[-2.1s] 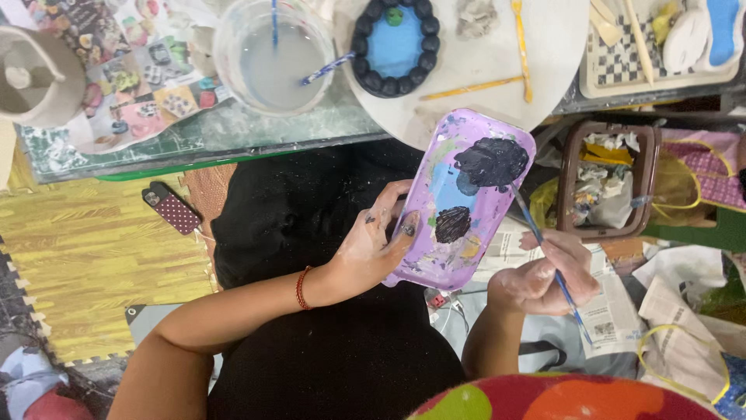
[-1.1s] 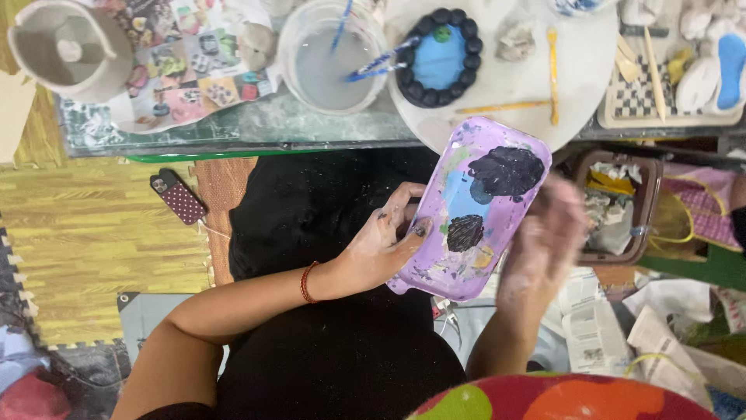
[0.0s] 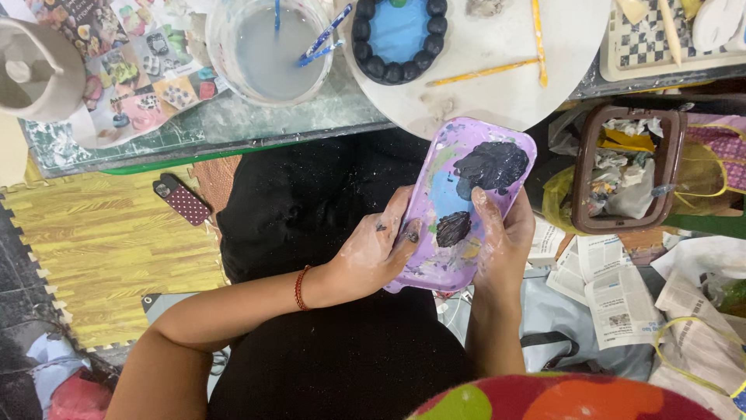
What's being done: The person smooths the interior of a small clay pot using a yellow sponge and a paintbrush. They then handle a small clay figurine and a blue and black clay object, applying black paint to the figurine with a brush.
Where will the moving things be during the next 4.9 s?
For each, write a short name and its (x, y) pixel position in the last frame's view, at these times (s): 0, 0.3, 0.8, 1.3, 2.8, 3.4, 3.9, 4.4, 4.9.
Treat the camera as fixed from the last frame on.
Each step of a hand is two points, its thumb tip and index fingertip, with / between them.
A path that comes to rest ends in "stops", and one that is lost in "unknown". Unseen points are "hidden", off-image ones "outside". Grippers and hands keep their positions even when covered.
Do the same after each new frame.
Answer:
right hand: (478, 194)/(488, 169) (486, 202)/(495, 172) (485, 202)/(493, 178) (488, 198)/(495, 175) (497, 192)/(499, 171) (492, 198)/(498, 168) (499, 195)/(503, 169) (501, 195)/(505, 172) (496, 199)/(525, 177)

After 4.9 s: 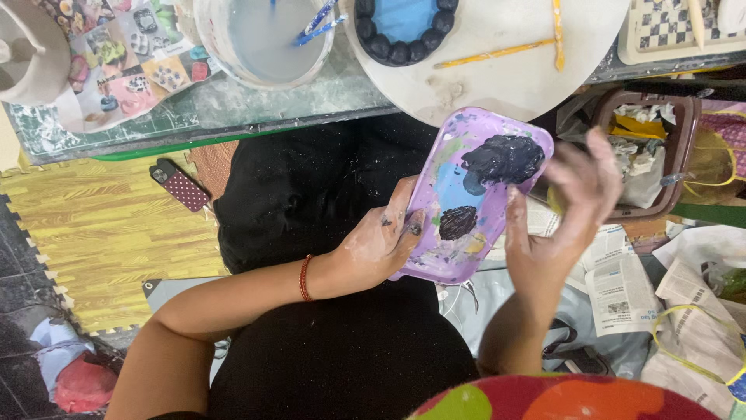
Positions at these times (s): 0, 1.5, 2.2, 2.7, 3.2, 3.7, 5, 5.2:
purple plastic paint palette tray: (476, 196) (478, 203) (477, 205) (474, 200) (474, 195) (460, 192) (568, 160) (572, 133)
left hand: (419, 225)/(422, 179) (424, 234)/(430, 182) (425, 235)/(431, 182) (420, 233)/(426, 180) (417, 228)/(421, 172) (409, 217)/(417, 170) (516, 138)/(507, 64) (482, 152)/(475, 65)
right hand: (509, 189)/(542, 166) (535, 199)/(543, 186) (539, 182)/(552, 185) (527, 189)/(531, 180) (558, 178)/(549, 180) (554, 204)/(558, 200) (629, 171)/(722, 163) (643, 137)/(720, 124)

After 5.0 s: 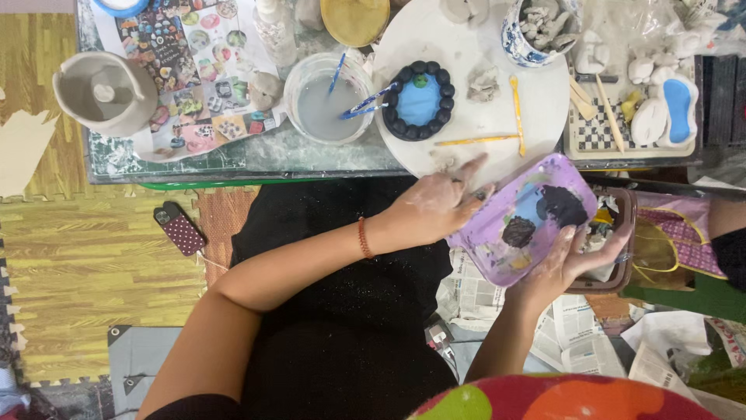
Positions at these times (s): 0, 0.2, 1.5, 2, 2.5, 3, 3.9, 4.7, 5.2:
purple plastic paint palette tray: (525, 218) (527, 201) (410, 203) stops
crumpled white tissue: hidden hidden hidden hidden hidden hidden (411, 40) (382, 76) (197, 127)
left hand: (488, 200)/(480, 149) (463, 207)/(459, 148) (251, 117)/(239, 118) (261, 46)/outside (347, 30)/(351, 16) (363, 33)/(365, 17) (385, 63)/(393, 9) (360, 103)/(370, 62) (159, 101)/(218, 109)
right hand: (567, 229)/(626, 227) (574, 207)/(621, 201) (515, 153)/(520, 144) (411, 42)/(409, 47) outside (403, 10)/outside (443, 74)/(430, 44) (421, 84)/(433, 77) (363, 106)/(373, 89)

